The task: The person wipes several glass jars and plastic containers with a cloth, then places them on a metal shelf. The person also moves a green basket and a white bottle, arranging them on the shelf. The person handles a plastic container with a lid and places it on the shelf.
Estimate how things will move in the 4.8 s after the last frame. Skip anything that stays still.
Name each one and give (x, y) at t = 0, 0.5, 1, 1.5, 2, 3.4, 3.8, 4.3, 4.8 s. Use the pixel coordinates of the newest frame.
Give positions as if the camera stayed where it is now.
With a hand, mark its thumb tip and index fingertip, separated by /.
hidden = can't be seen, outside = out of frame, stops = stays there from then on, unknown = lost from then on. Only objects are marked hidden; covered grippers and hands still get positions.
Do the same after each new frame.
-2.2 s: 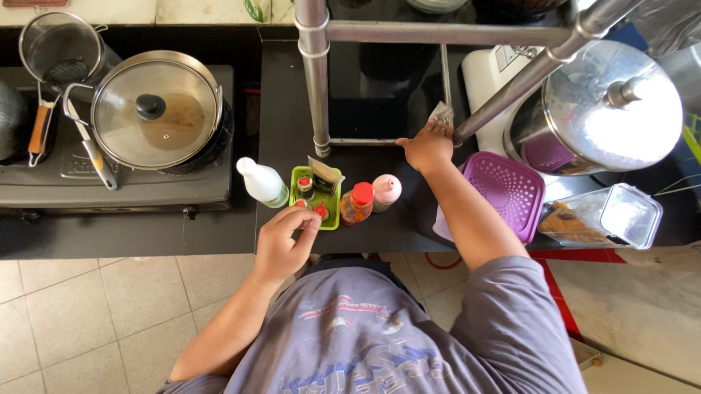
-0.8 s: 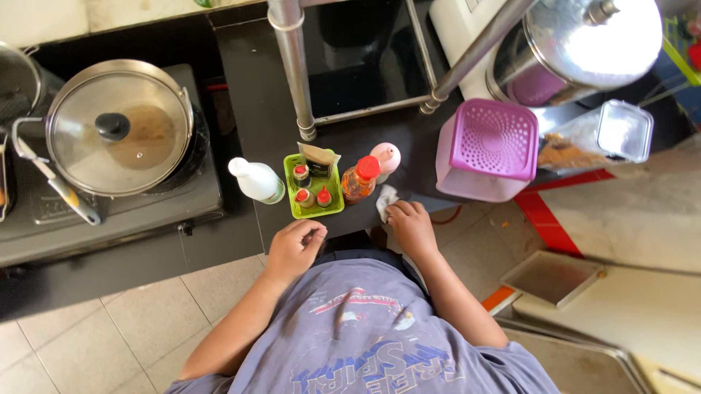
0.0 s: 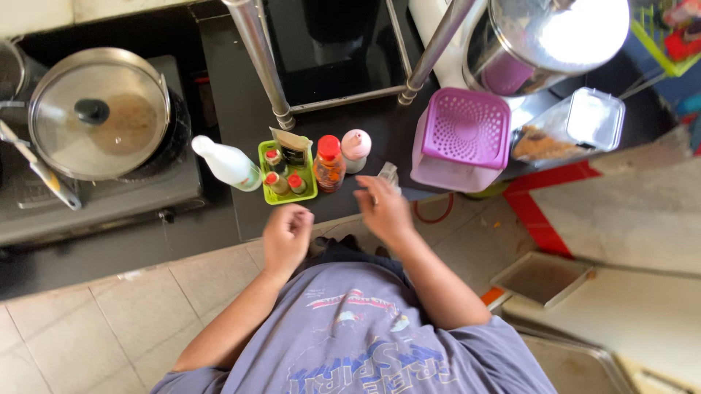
green basket of small condiment bottles: (287, 171) (287, 171) (316, 247) (431, 206) (456, 111) (386, 184) (344, 225) (273, 201) (296, 181)
white plastic bottle: (229, 165) (229, 165) (229, 165) (229, 165) (229, 165) (263, 185) (231, 218) (201, 251) (260, 219)
left hand: (310, 217)/(304, 212) (304, 208)/(288, 202) (327, 279)/(319, 283) (421, 249)/(416, 240) (391, 217)/(383, 219) (290, 188)/(247, 186) (263, 215)/(215, 219) (238, 247)/(183, 258) (299, 227)/(246, 208)
right hand: (359, 192)/(359, 178) (339, 209)/(352, 182) (374, 266)/(367, 246) (447, 239)/(456, 231) (466, 151)/(476, 144) (418, 225)/(433, 215) (382, 248)/(388, 237) (310, 216)/(310, 208) (334, 188)/(360, 147)

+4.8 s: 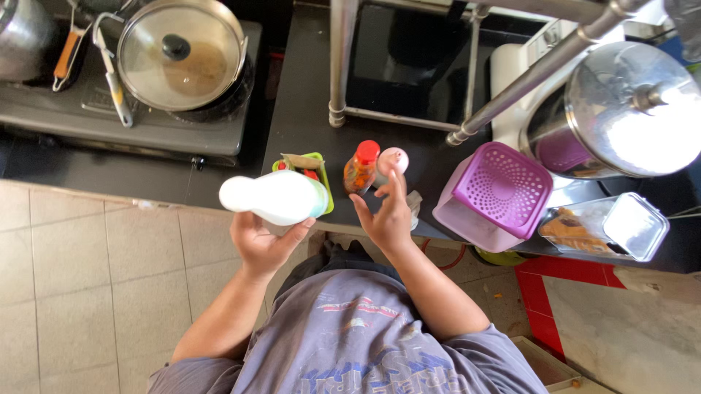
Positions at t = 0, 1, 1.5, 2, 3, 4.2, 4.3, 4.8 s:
white plastic bottle: (278, 198) (290, 91) (334, 5) (375, 11) outside outside outside outside
orange sauce bottle with red cap: (360, 167) (452, 115) (396, 6) outside outside stops
left hand: (309, 219)/(270, 184) (312, 146)/(281, 100) (342, 87)/(309, 40) (356, 103)/(331, 42) outside outside outside (384, 178)/(354, 113)
right hand: (354, 197)/(391, 169) (434, 122)/(454, 106) outside outside outside outside outside (463, 156)/(466, 113)

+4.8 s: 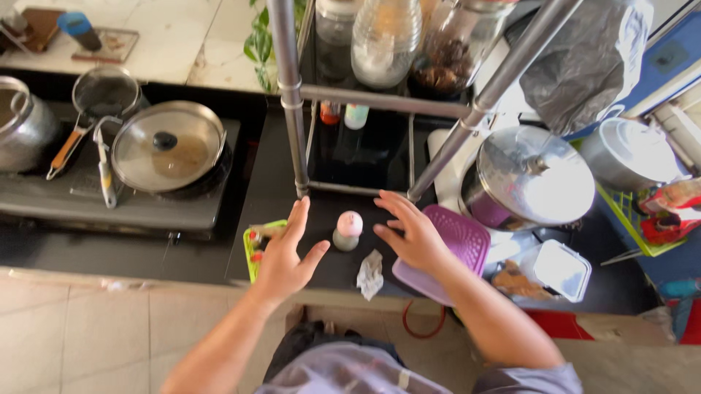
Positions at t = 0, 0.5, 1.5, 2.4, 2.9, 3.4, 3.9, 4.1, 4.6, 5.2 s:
green basket of small condiment bottles: (261, 247) (261, 247) (279, 260) (371, 167) (352, 158) (343, 154) stops
squeeze bottle with pink cap: (347, 230) (347, 230) (347, 230) (347, 230) (347, 230) (347, 230) (347, 230) (351, 227) (381, 190) (386, 154)
left hand: (323, 244)/(302, 201) (237, 273)/(196, 257) (245, 246)/(251, 246) (337, 159)/(348, 155) (335, 176)/(326, 160) (339, 178)/(318, 161) (343, 200)/(338, 174) (332, 196)/(332, 165) (323, 191)/(324, 164) (321, 198)/(322, 161)
right hand: (381, 230)/(382, 201) (332, 296)/(331, 282) (291, 287)/(296, 280) (399, 194)/(398, 177) (380, 173)/(374, 168) (369, 171)/(365, 158) (338, 250)/(378, 219) (338, 242)/(369, 221) (369, 201)/(390, 189) (375, 173)/(392, 164)

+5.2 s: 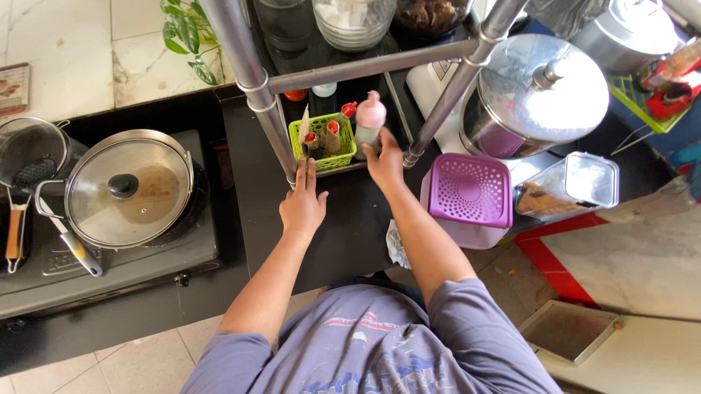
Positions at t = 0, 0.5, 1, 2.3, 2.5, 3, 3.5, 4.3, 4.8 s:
squeeze bottle with pink cap: (369, 123) (374, 105) (380, 116) (363, 142) stops
dark ribbed sauce bottle with red cap: (670, 68) (670, 68) (670, 68) (670, 68) (670, 68) (670, 68) (670, 68) (670, 68) (694, 47)
left hand: (324, 196)/(310, 159) (337, 189)/(320, 166) (329, 214)/(322, 206) (438, 252)/(427, 250) (482, 287)/(468, 281) (621, 310)/(621, 287) (686, 314)/(690, 284) outside outside
right hand: (365, 146)/(378, 129) (369, 134)/(387, 115) (369, 139)/(381, 124) (486, 269)/(520, 248) (526, 285)/(555, 269) (667, 324)/(688, 313) (691, 263)/outside outside outside

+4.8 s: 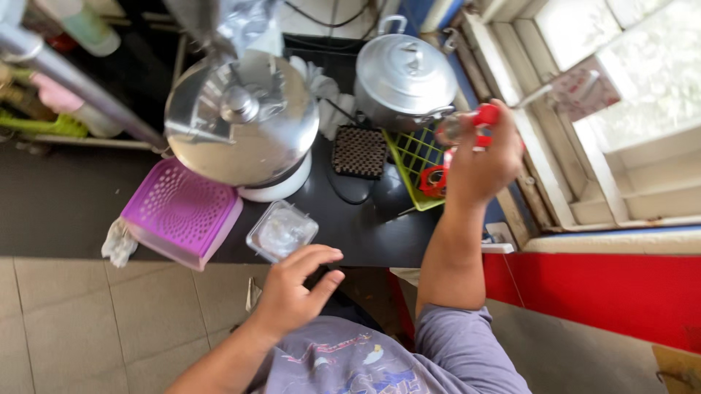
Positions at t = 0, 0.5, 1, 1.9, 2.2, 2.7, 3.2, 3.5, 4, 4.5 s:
dark ribbed sauce bottle with red cap: (466, 128) (434, 176) (87, 366) (55, 261) (71, 211) (88, 150) (129, 117) (123, 98) (112, 101) (112, 101)
left hand: (340, 274)/(336, 255) (196, 344)/(190, 324) outside outside (19, 240)/outside (12, 189)/(2, 184) outside outside outside (44, 259)/(63, 245)
right hand: (465, 115)/(492, 103) (339, 250)/(387, 261) outside outside (15, 230)/(8, 196) (53, 161)/(44, 127) (98, 121)/(122, 103) (98, 106)/(123, 89) outside (10, 323)/(16, 319)

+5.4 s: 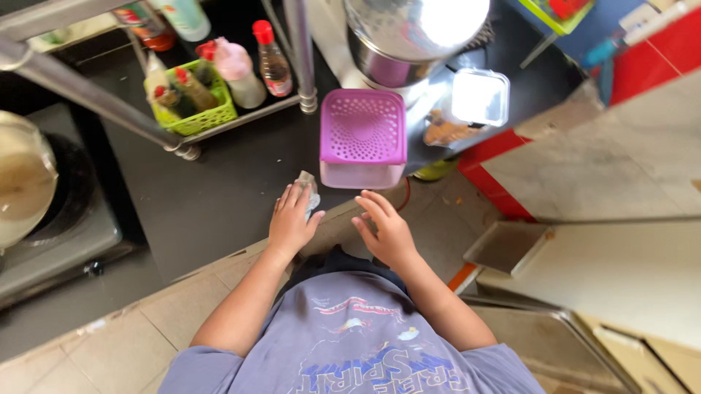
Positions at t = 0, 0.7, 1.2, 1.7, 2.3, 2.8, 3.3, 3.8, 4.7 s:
green basket of small condiment bottles: (193, 101) (193, 101) (193, 101) (188, 87) (176, 77) (175, 86) (187, 88) stops
left hand: (323, 213)/(309, 183) (210, 187)/(189, 162) (220, 141)/(190, 123) (191, 108)/(184, 103) (222, 131)/(205, 102) (206, 132)/(189, 117) (191, 133)/(190, 112) (187, 133)/(187, 115) (213, 140)/(186, 114)
right hand: (354, 220)/(359, 199) (245, 119)/(260, 84) (227, 128)/(223, 100) (221, 133)/(203, 103) (236, 80)/(241, 48) (243, 98)/(265, 61) (237, 85)/(248, 65) (234, 70)/(238, 71) (262, 102)/(294, 77)

